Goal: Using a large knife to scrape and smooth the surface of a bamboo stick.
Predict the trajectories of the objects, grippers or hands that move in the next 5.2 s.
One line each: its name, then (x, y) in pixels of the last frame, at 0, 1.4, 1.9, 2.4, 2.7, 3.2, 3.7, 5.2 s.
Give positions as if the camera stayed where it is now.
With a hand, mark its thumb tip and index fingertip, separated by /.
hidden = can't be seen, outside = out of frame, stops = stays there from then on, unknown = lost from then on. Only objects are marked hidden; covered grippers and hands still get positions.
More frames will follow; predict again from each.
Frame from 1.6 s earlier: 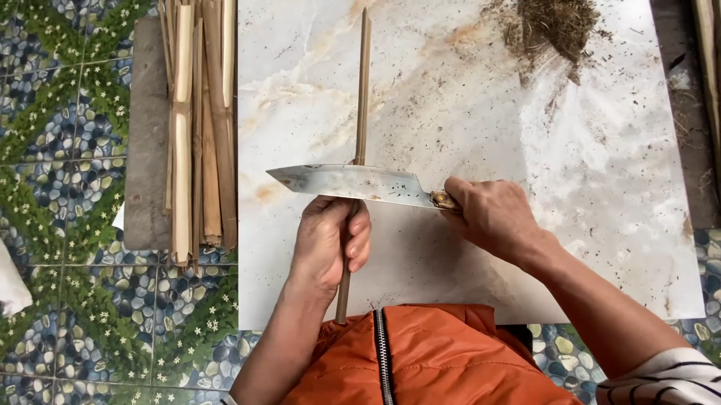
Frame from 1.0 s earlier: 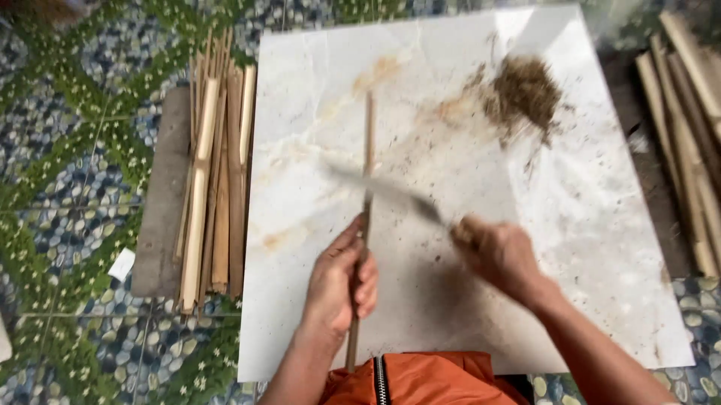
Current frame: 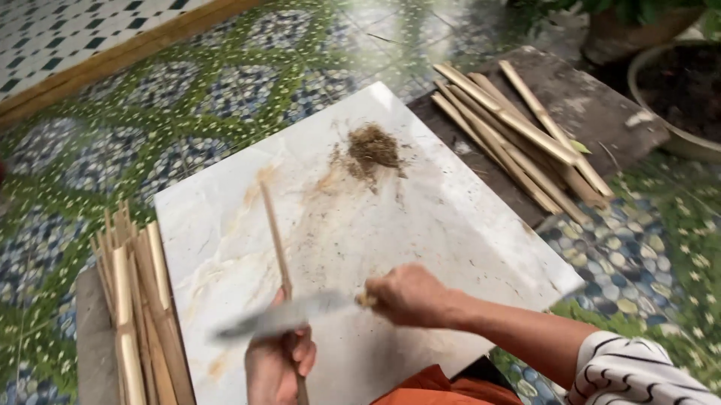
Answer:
large steel knife: (302, 312) (284, 323) (283, 313) (274, 289) (279, 332) (285, 306) (275, 309) (285, 328)
thin bamboo stick: (287, 295) (253, 300) (270, 298) (268, 310) (259, 307) (258, 293) (252, 302) (262, 307)
left hand: (280, 304)/(288, 302) (259, 326)/(270, 352) (267, 330)/(280, 327) (274, 336)/(280, 320) (258, 332)/(265, 318) (263, 320)/(270, 304) (261, 335)/(269, 322) (272, 342)/(275, 327)
right hand: (362, 296)/(380, 306) (343, 296)/(358, 302) (342, 295)/(362, 302) (338, 278)/(344, 283) (340, 301)/(359, 312) (354, 289)/(356, 283) (344, 298)/(350, 295) (352, 308)/(361, 307)

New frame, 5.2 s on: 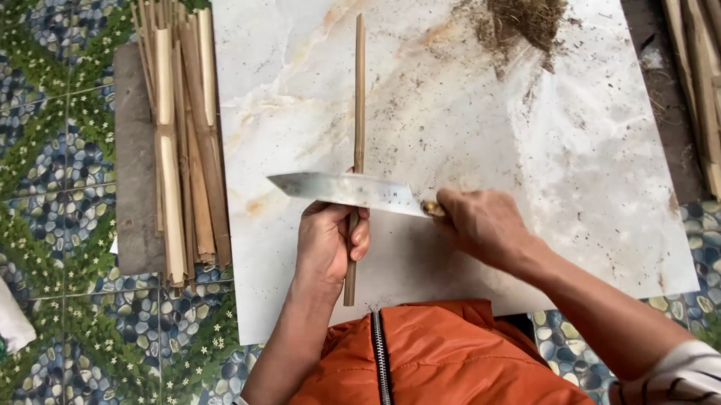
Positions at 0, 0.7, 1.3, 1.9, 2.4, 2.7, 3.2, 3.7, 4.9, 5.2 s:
large steel knife: (366, 192) (358, 162) (362, 190) (377, 153) (381, 150) (370, 187) (372, 172) (376, 165) (365, 208) (375, 163)
left hand: (354, 200)/(361, 187) (346, 194)/(350, 173) (349, 201)/(354, 186) (355, 201)/(364, 185) (355, 200)/(363, 185) (346, 194)/(353, 165) (349, 201)/(361, 181) (350, 201)/(360, 182) (349, 204)/(363, 189) (356, 209)/(369, 193)
right hand: (446, 212)/(457, 216) (439, 188)/(447, 192) (442, 219)/(448, 213) (445, 185)/(458, 192) (448, 185)/(462, 189) (448, 211)/(460, 221) (451, 211)/(461, 212) (449, 207)/(459, 206) (431, 230)/(427, 220) (441, 207)/(436, 193)

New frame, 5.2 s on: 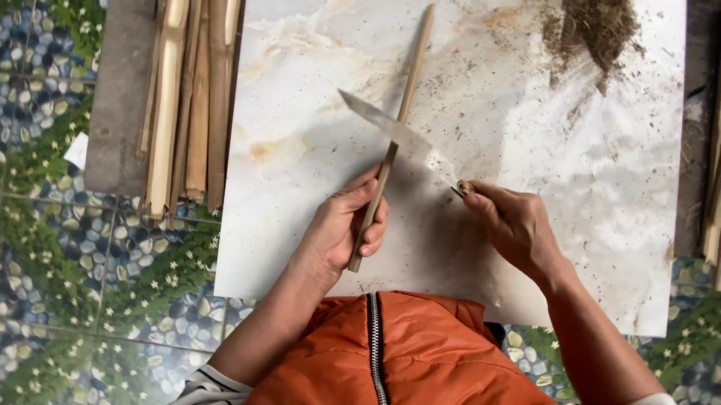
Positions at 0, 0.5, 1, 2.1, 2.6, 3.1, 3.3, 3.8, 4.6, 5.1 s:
large steel knife: (408, 141) (400, 140) (367, 182) (411, 122) (397, 142) (388, 171) (423, 110) (430, 106) (426, 127) (428, 104)
thin bamboo stick: (395, 139) (399, 141) (385, 130) (400, 135) (401, 130) (399, 136) (402, 151) (401, 144) (406, 150) (406, 147)
left hand: (375, 184)/(391, 170) (375, 189)/(390, 175) (365, 188)/(379, 187) (372, 190)/(386, 170) (370, 193)/(382, 171) (371, 194)/(387, 179) (375, 198)/(390, 177) stops
right hand: (467, 205)/(461, 189) (459, 202)/(453, 188) (436, 217)/(433, 204) (468, 186)/(466, 173) (458, 199)/(458, 186) (454, 213)/(454, 199) (469, 174)/(472, 165) (477, 177)/(478, 167) (468, 184)/(472, 174) (474, 169)/(476, 162)

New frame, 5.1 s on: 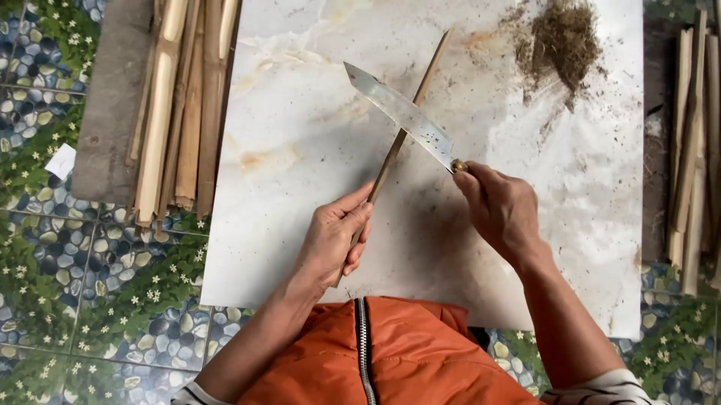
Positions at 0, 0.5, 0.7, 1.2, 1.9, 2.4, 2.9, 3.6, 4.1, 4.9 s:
large steel knife: (411, 119) (414, 114) (375, 181) (387, 157) (380, 156) (370, 187) (367, 198) (409, 128) (356, 173) (359, 191)
thin bamboo stick: (391, 159) (391, 154) (388, 144) (385, 153) (380, 147) (380, 150) (373, 151) (377, 168) (357, 154) (366, 149)
left hand: (366, 206)/(374, 185) (365, 205)/(371, 183) (362, 202)/(369, 182) (361, 205)/(370, 191) (359, 202)/(371, 184) (357, 202)/(372, 189) (352, 205)/(369, 192) (357, 204)/(375, 183) (341, 195)/(359, 185) (349, 196)/(365, 173)
right hand: (454, 180)/(456, 173) (455, 181)/(458, 171) (435, 222)/(438, 210) (440, 205)/(442, 193) (433, 214)/(434, 201) (434, 225)/(432, 214) (432, 238)/(428, 227) (456, 194)/(452, 183) (418, 213)/(416, 201) (427, 231)/(419, 219)

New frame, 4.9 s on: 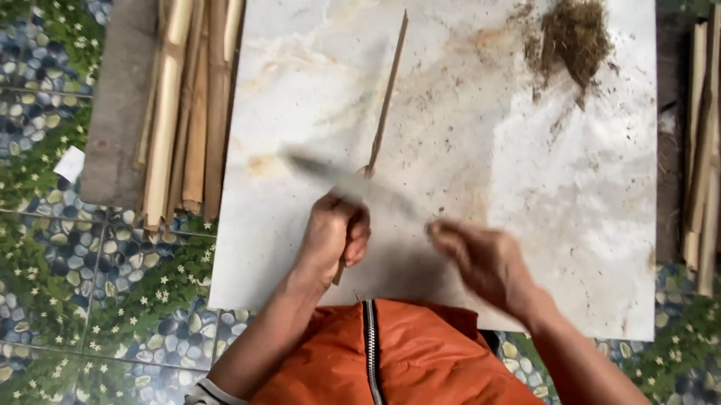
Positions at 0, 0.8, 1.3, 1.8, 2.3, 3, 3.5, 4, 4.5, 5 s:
large steel knife: (368, 191) (386, 148) (414, 131) (421, 113) (363, 170) (372, 188) (387, 169) (374, 178) (412, 130) (392, 170)
thin bamboo stick: (375, 149) (387, 169) (397, 166) (393, 162) (368, 152) (386, 149) (391, 162) (379, 161) (388, 151) (392, 155)
left hand: (358, 196)/(374, 173) (362, 207)/(377, 198) (371, 205)/(389, 186) (368, 205)/(383, 184) (352, 196)/(364, 178) (367, 201)/(381, 224) (366, 208)/(385, 192) (359, 200)/(379, 187) (366, 197)/(387, 180) (367, 205)/(387, 193)
right hand: (437, 232)/(429, 219) (444, 195)/(444, 182) (461, 194)/(454, 180) (465, 182)/(457, 168) (425, 207)/(422, 193) (439, 233)/(434, 214) (446, 219)/(441, 200) (437, 223)/(432, 209) (467, 196)/(457, 186) (451, 225)/(444, 208)

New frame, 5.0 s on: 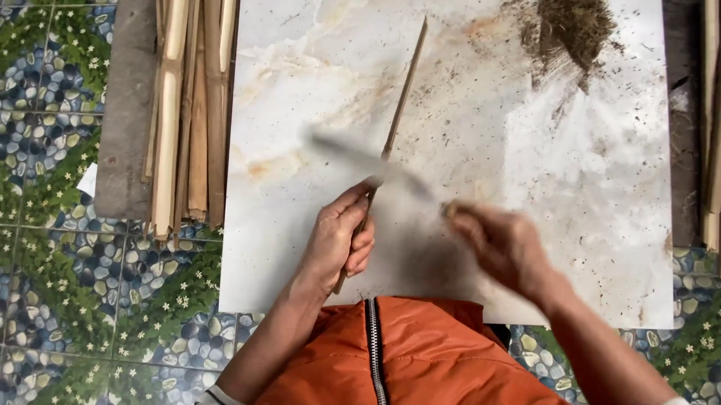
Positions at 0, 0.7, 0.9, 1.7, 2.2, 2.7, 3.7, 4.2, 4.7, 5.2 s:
large steel knife: (386, 170) (426, 101) (386, 166) (410, 123) (404, 118) (396, 116) (524, 122) (487, 63) (518, 56) (523, 53)
thin bamboo stick: (385, 155) (398, 174) (387, 165) (392, 181) (390, 179) (369, 110) (383, 218) (392, 184) (408, 189) (412, 185)
left hand: (363, 207)/(383, 193) (367, 219)/(380, 196) (365, 206)/(378, 183) (366, 217)/(381, 195) (365, 215)/(379, 193) (385, 176)/(393, 172) (371, 234)/(400, 190) (391, 173)/(404, 196) (403, 190)/(420, 197) (403, 189)/(417, 200)
right hand: (448, 221)/(441, 205) (470, 174)/(465, 162) (450, 206)/(443, 197) (459, 185)/(456, 174) (453, 177)/(451, 165) (383, 221)/(397, 196) (504, 160)/(506, 139) (442, 163)/(451, 136) (433, 126)/(443, 109) (441, 119)/(450, 103)

